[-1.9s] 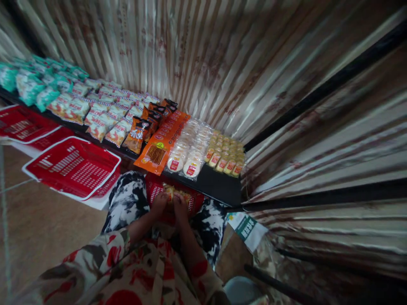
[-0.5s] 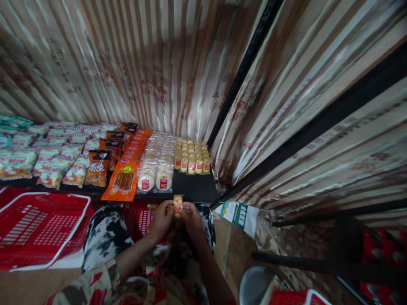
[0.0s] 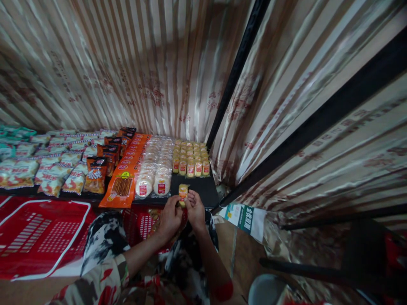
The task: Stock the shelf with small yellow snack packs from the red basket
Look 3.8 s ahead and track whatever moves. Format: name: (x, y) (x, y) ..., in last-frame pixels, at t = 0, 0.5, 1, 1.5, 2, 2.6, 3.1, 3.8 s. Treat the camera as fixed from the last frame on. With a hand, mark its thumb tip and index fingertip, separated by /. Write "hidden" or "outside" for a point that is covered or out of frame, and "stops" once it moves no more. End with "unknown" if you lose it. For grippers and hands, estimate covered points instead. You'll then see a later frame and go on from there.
small yellow snack pack: (183, 194) (185, 186) (183, 179) (184, 169) stops
left hand: (178, 209)/(183, 200) (182, 205)/(187, 195) (181, 190)/(181, 182) (182, 171)/(179, 166) (182, 170)/(181, 166) (184, 172)/(182, 167) (183, 189)/(180, 179) (182, 182)/(182, 176)
right hand: (186, 198)/(188, 192) (188, 190)/(189, 185) (186, 184)/(187, 180) (188, 184)/(188, 180) (187, 185)/(187, 180) (187, 185)/(188, 180) (181, 178)/(181, 173) (181, 178)/(180, 173)

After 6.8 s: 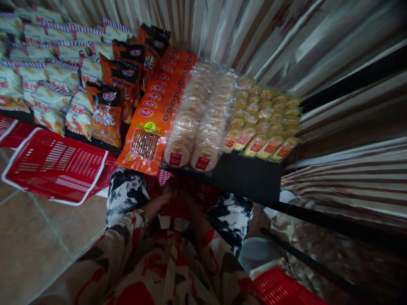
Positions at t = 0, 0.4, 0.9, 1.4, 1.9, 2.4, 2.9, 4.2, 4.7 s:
small yellow snack pack: hidden hidden hidden hidden (180, 205) (183, 210) (185, 212) (209, 196) (224, 184)

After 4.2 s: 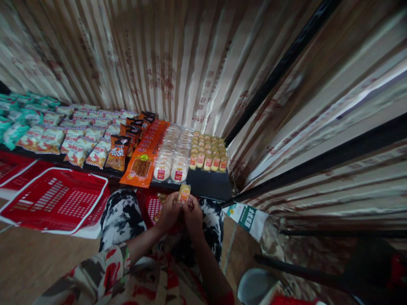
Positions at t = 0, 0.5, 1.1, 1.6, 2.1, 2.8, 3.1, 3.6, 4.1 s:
small yellow snack pack: (184, 194) (192, 185) (200, 180) (202, 173) (203, 167) (201, 165) stops
left hand: (178, 201)/(181, 194) (185, 191)/(188, 187) (193, 189)/(197, 183) (197, 182)/(200, 176) (200, 176)/(200, 169) (197, 176)/(198, 170) (198, 176)/(200, 171) stops
right hand: (183, 201)/(186, 195) (193, 193)/(194, 187) (201, 187)/(201, 181) (203, 179)/(204, 174) (204, 172)/(205, 168) stops

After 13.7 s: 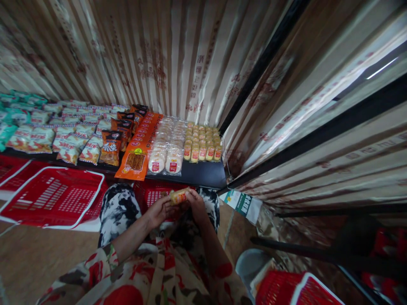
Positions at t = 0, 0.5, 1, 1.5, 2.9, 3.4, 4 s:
small yellow snack pack: (179, 197) (185, 187) (191, 184) (201, 179) (204, 157) stops
left hand: (171, 198)/(176, 197) (177, 190)/(178, 187) (191, 184)/(188, 182) (198, 179)/(198, 176) (203, 172)/(206, 165) stops
right hand: (186, 192)/(184, 193) (191, 190)/(190, 185) (192, 191)/(193, 185) (197, 184)/(202, 177) (205, 164)/(205, 162) stops

